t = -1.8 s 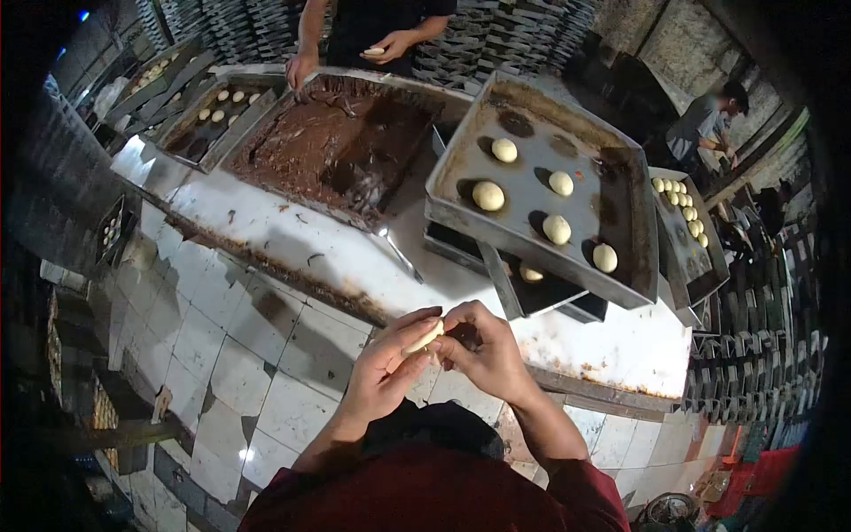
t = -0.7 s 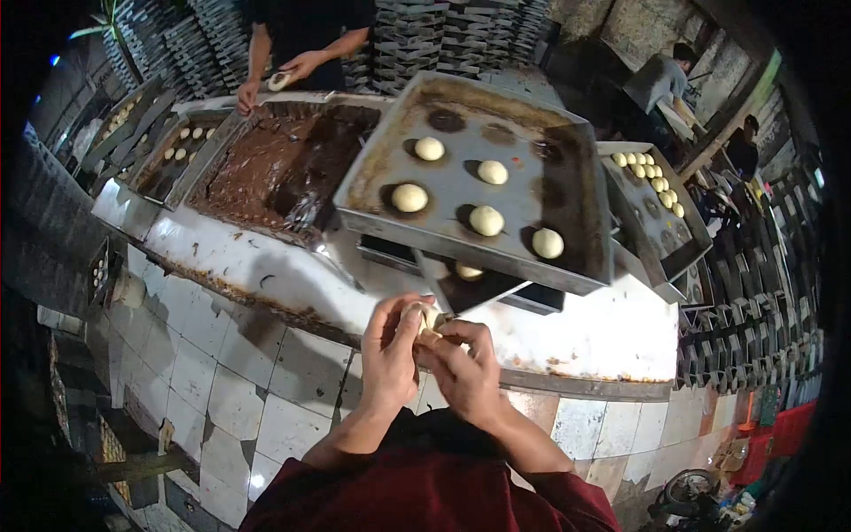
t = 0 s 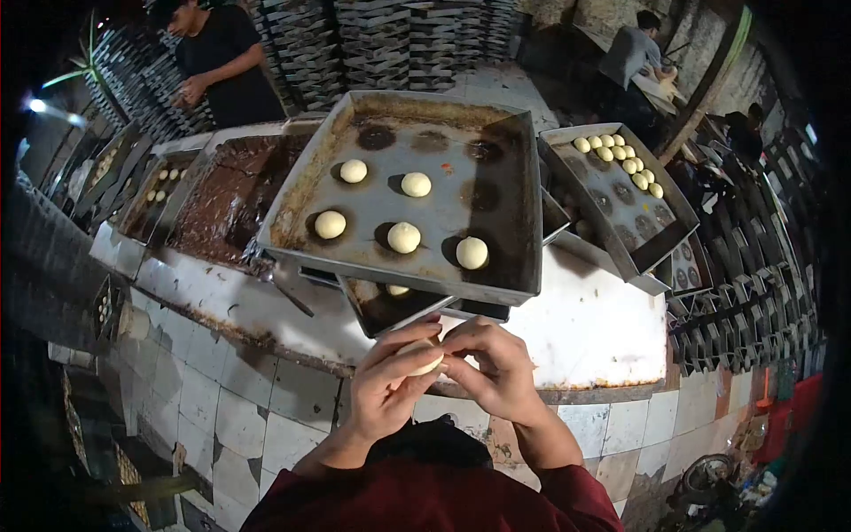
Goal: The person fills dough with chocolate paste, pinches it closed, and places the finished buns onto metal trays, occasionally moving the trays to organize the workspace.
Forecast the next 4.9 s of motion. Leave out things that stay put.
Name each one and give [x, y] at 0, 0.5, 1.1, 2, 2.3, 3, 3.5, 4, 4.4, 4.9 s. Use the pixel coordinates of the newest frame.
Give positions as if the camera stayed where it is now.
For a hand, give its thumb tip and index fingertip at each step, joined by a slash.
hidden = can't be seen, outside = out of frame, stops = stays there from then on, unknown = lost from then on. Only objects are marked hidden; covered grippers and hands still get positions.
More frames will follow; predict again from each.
pale dough ball: [420, 358] [481, 216] [478, 195] stops
pale dough ball: hidden hidden hidden hidden [497, 359] [219, 324] [204, 301] [187, 262] [221, 314] [283, 364]
metal spoon: [289, 294] [289, 294] [289, 294] [289, 294] [289, 294] [264, 283] [246, 256] [270, 280] [289, 293] [289, 293]
left hand: [428, 362]/[433, 340] [329, 319]/[402, 303] [485, 393]/[513, 376] [458, 367]/[468, 365] [420, 372]/[442, 355] [216, 328]/[224, 314] [194, 295]/[209, 292] [175, 266]/[189, 254] [206, 310]/[222, 283] [281, 371]/[282, 343]
right hand: [441, 363]/[448, 354] [423, 192]/[450, 157] [474, 171]/[495, 151] [698, 182]/[697, 182] [520, 330]/[527, 313] [242, 283]/[243, 279] [235, 253]/[239, 252] [258, 288]/[246, 269] [221, 278]/[226, 293] [288, 370]/[290, 352]

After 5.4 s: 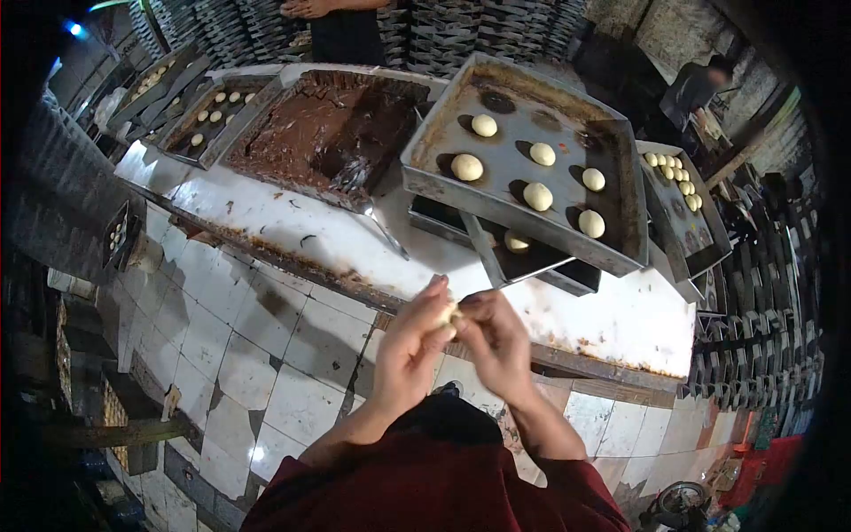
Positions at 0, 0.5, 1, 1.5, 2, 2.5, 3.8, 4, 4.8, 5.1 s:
pale dough ball: [447, 314] [372, 292] [536, 306] [557, 226] [544, 115] stops
pale dough ball: hidden hidden hidden hidden hidden hidden [456, 311] [316, 279] [269, 184] [282, 159]
metal spoon: [386, 231] [386, 231] [386, 231] [386, 231] [386, 231] [386, 231] [386, 231] [375, 220] [312, 176] [361, 206]
left hand: [441, 327]/[445, 292] [361, 286]/[371, 275] [532, 289]/[536, 276] [544, 217]/[555, 218] unknown
right hand: [449, 329]/[458, 316] [378, 323]/[382, 307] [540, 338]/[546, 321] [555, 266]/[578, 227] [547, 102]/[558, 97] [639, 107]/[637, 109] [456, 258]/[451, 244] [367, 224]/[378, 204] [296, 164]/[292, 151] [357, 203]/[348, 181]

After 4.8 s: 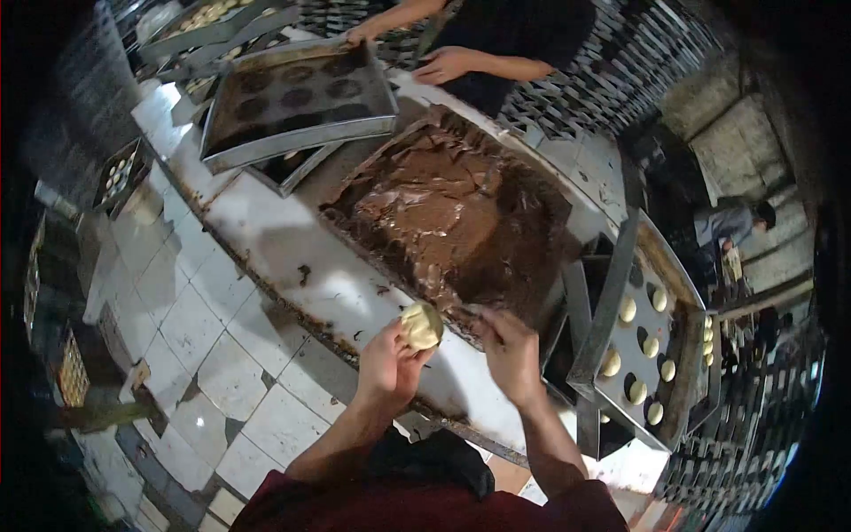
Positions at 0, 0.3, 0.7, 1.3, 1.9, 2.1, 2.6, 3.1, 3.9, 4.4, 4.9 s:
pale dough ball: [420, 326] [457, 314] [471, 398] [521, 486] [491, 499] [511, 494] [598, 496] [636, 495] [662, 257] [639, 268] [639, 268]
metal spoon: [459, 310] [487, 342] [503, 350] [507, 375] [507, 375] [507, 375] [507, 375] [507, 375] [507, 375] hidden hidden
left hand: [395, 322]/[417, 318] [427, 310]/[451, 301] [469, 405]/[471, 358] [531, 503]/[532, 480] [500, 509]/[504, 493] [517, 513]/[523, 497] [604, 506]/[610, 499] [648, 500]/[656, 492] [640, 459]/[635, 439] [593, 454]/[595, 450] [603, 492]/[607, 478]
right hand: [478, 327]/[475, 304] [507, 366]/[511, 346] [510, 379]/[503, 371] [537, 496]/[537, 486] [504, 524]/[511, 514] [522, 515]/[531, 510] [610, 509]/[615, 501] [652, 497]/[655, 492] [661, 261]/[673, 255] [716, 342]/[713, 344] [706, 319]/[699, 316]

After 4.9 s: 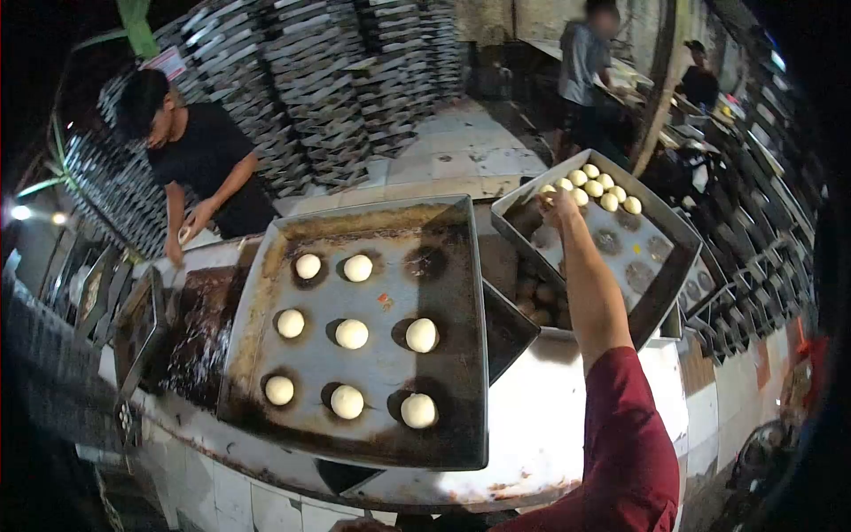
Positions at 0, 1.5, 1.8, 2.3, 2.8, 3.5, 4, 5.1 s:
pale dough ball: [548, 193] [198, 443] [184, 436] [161, 404] [180, 429] [245, 509] [213, 524] outside
metal spoon: hidden [200, 413] [200, 390] [211, 413] [269, 426] stops
left hand: outside/[358, 518] [212, 451]/[212, 437] [188, 441]/[201, 434] [157, 410]/[164, 400] [172, 434]/[180, 403] [246, 506]/[244, 486] [216, 518]/[221, 512] outside
right hand: [555, 179]/[545, 185] [192, 415]/[188, 408] [190, 390]/[192, 383] [209, 419]/[192, 403] [236, 425]/[226, 410] [258, 520]/[247, 513] outside/[215, 527] outside

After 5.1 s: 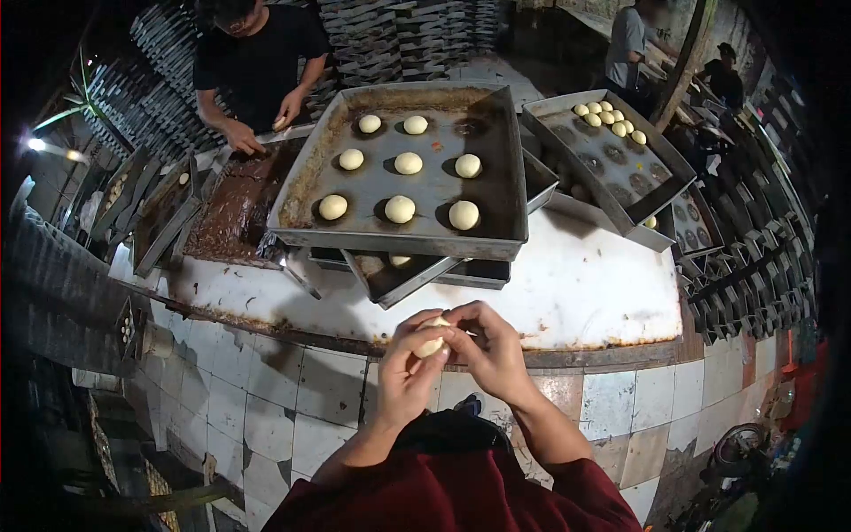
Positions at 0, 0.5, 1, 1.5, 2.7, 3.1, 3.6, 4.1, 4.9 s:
pale dough ball: [429, 338] [358, 248] [361, 65] [382, 83] [535, 92] hidden hidden hidden hidden
pale dough ball: hidden hidden hidden hidden [634, 22] [634, 22] [235, 133] [268, 306] [187, 305]
metal spoon: [299, 278] [299, 278] [299, 278] [299, 278] [299, 278] [299, 278] [299, 278] [299, 278] [274, 259]
metal baking tray with a yellow speck: [608, 156] [608, 156] [608, 156] [608, 156] [615, 120] [440, 135] [406, 157] [414, 138] [414, 138]
left hand: [431, 341]/[434, 322] [353, 254]/[362, 232] [290, 208]/[362, 209] [297, 257]/[349, 251] [485, 218]/[481, 169] [331, 218]/[306, 180] [340, 224]/[304, 199] [338, 306]/[340, 281] [244, 325]/[250, 318]
right hand: [444, 337]/[448, 319] [374, 256]/[378, 230] [391, 80]/[394, 57] [452, 103]/[467, 88] [711, 189]/[696, 187] [561, 94]/[560, 98] [336, 147]/[349, 136] [409, 326]/[413, 309] [254, 274]/[255, 265]

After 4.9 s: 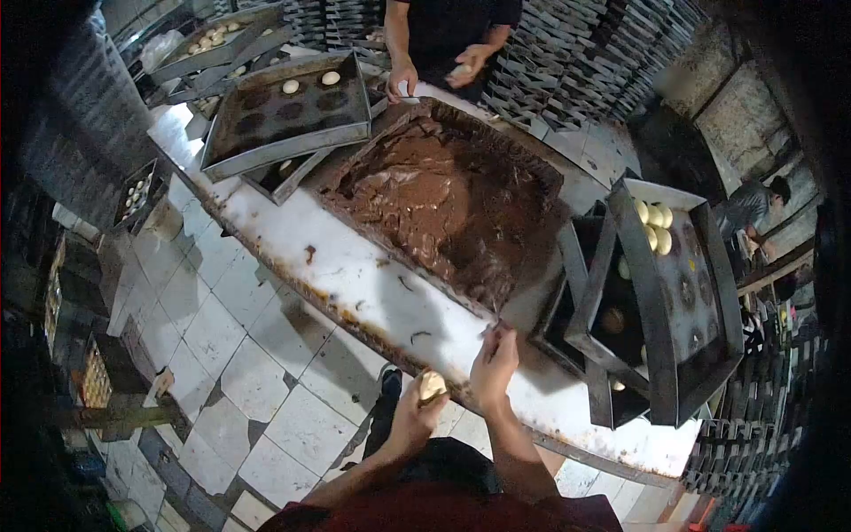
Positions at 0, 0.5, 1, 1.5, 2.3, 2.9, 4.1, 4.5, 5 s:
pale dough ball: [431, 387] [380, 278] [431, 277] [538, 487] outside outside [663, 455] [700, 497] [713, 502]
metal spoon: [496, 313] [428, 246] [493, 321] [508, 341] stops
left hand: [447, 395]/[438, 374] [396, 313]/[402, 305] [383, 306]/[405, 284] [476, 451]/[472, 397] [429, 469]/[441, 458] outside/[606, 500] [614, 450]/[624, 433] [648, 486]/[657, 477] [662, 484]/[670, 478]
right hand: [482, 331]/[488, 320] [443, 260]/[440, 253] [494, 344]/[499, 320] [495, 421]/[479, 424] [459, 500]/[484, 486] outside [603, 453]/[617, 441] [643, 487]/[655, 476] [656, 491]/[667, 482]

